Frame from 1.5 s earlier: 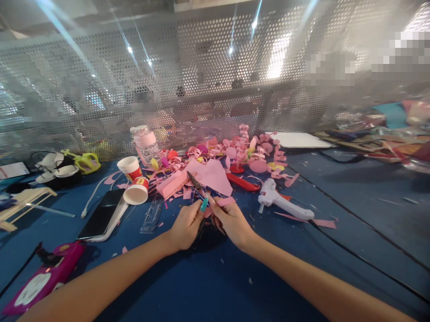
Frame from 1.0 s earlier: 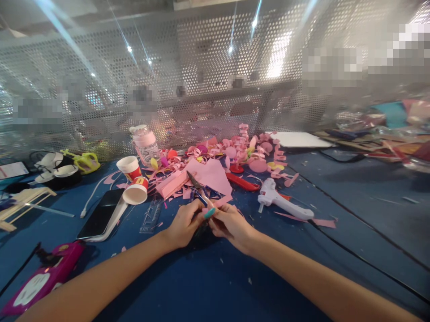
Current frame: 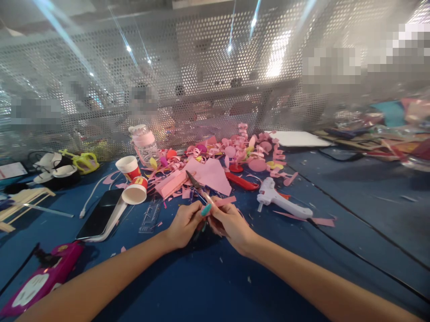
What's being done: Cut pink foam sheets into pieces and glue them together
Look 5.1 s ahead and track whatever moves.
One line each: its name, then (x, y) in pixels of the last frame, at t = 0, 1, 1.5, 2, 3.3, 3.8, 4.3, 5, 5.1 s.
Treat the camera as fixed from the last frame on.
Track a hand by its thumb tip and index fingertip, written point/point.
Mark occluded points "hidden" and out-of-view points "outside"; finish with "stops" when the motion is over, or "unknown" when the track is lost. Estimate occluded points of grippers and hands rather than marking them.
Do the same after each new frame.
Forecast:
small pink foam strip: (219, 202) (215, 205) (213, 210) (209, 214) (214, 208) (212, 211) (210, 213) (206, 217) (206, 217)
left hand: (206, 208)/(201, 221) (205, 217)/(203, 219) (207, 224)/(201, 221) (206, 221)/(201, 220) (203, 207)/(203, 217) (206, 222)/(206, 219) (212, 231)/(203, 221) (208, 222)/(199, 223) (209, 223)/(199, 223)
right hand: (207, 199)/(210, 214) (204, 205)/(206, 223) (201, 217)/(208, 224) (208, 201)/(208, 221) (208, 199)/(210, 216) (203, 213)/(213, 223) (200, 218)/(211, 224) (200, 209)/(212, 225) (202, 207)/(209, 225)

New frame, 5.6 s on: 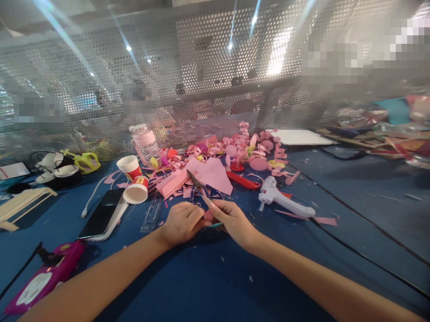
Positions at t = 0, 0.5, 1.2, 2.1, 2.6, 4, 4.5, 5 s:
left hand: (210, 220)/(202, 221) (209, 217)/(206, 218) (214, 221)/(204, 215) (218, 229)/(217, 214) (216, 219)/(208, 209) (212, 211)/(212, 201) (214, 215)/(213, 206) (213, 213)/(212, 202)
right hand: (206, 202)/(210, 219) (206, 208)/(211, 219) (204, 210)/(213, 222) (205, 219)/(212, 225) (204, 205)/(213, 210) (206, 198)/(205, 201) (204, 204)/(205, 207) (208, 198)/(201, 200)

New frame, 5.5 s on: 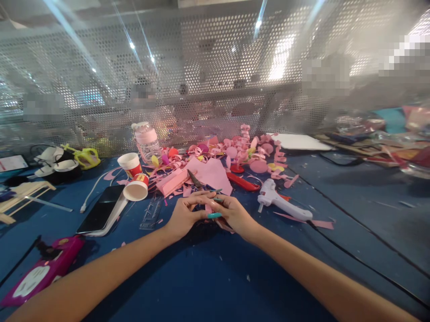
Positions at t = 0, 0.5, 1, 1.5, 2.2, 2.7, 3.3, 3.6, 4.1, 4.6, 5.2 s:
left hand: (213, 214)/(215, 204) (213, 212)/(214, 204) (201, 197)/(203, 195) (204, 200)/(202, 211) (200, 197)/(198, 209) (205, 202)/(201, 213) (203, 200)/(203, 210) (204, 199)/(200, 210) (207, 203)/(208, 210) (208, 201)/(203, 211) (208, 201)/(203, 212)
right hand: (207, 201)/(207, 205) (206, 199)/(203, 203) (208, 197)/(213, 207) (205, 205)/(210, 203) (210, 207)/(210, 202) (208, 209)/(207, 205) (209, 206)/(206, 205) (205, 209)/(204, 188) (209, 208)/(208, 201) (207, 207)/(211, 201) (206, 212)/(205, 193)

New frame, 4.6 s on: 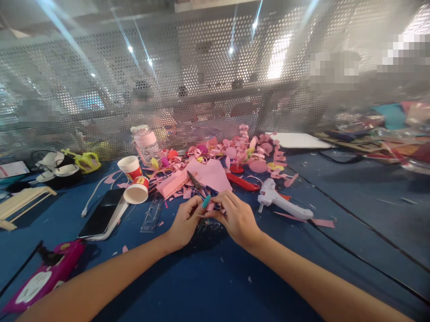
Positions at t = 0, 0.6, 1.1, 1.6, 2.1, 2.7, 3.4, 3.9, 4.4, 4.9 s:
left hand: (207, 203)/(203, 213) (208, 203)/(203, 213) (209, 204)/(202, 215) (211, 209)/(203, 219) (213, 212)/(209, 218) (209, 208)/(204, 220) (205, 205)/(204, 218) (203, 203)/(201, 215) (208, 204)/(204, 215) (211, 205)/(205, 218)
right hand: (207, 209)/(210, 203) (206, 214)/(205, 194) (207, 211)/(212, 207) (205, 223)/(211, 212) (205, 221)/(214, 221) (206, 221)/(214, 219) (209, 211)/(212, 213) (209, 208)/(207, 212) (204, 215)/(209, 208) (210, 215)/(214, 217)

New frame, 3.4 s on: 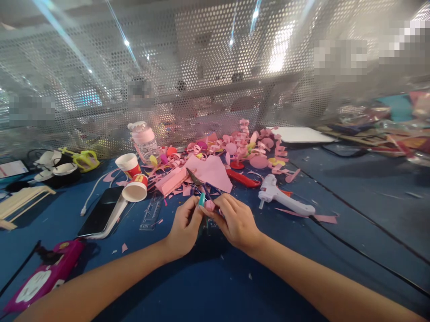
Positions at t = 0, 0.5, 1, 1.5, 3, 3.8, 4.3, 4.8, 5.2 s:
right hand: (208, 209)/(211, 210) (208, 206)/(206, 210) (203, 213)/(208, 205) (209, 212)/(214, 215) (210, 200)/(211, 216) (211, 198)/(212, 213) (204, 212)/(208, 209) (207, 207)/(208, 209) (208, 206)/(202, 202)

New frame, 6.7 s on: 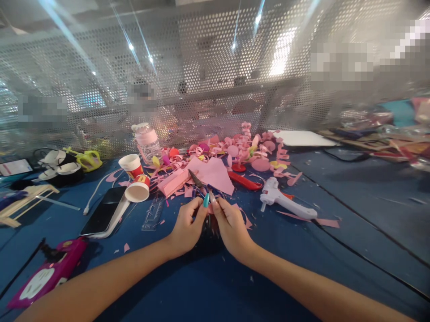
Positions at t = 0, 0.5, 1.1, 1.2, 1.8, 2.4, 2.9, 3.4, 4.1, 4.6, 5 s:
left hand: (208, 203)/(207, 215) (208, 202)/(206, 214) (207, 204)/(205, 215) (206, 205)/(206, 216) (197, 197)/(198, 200) (207, 211)/(205, 217) (201, 207)/(203, 218) (201, 207)/(207, 211) (201, 208)/(204, 218) (202, 211)/(207, 217) (196, 206)/(200, 214)

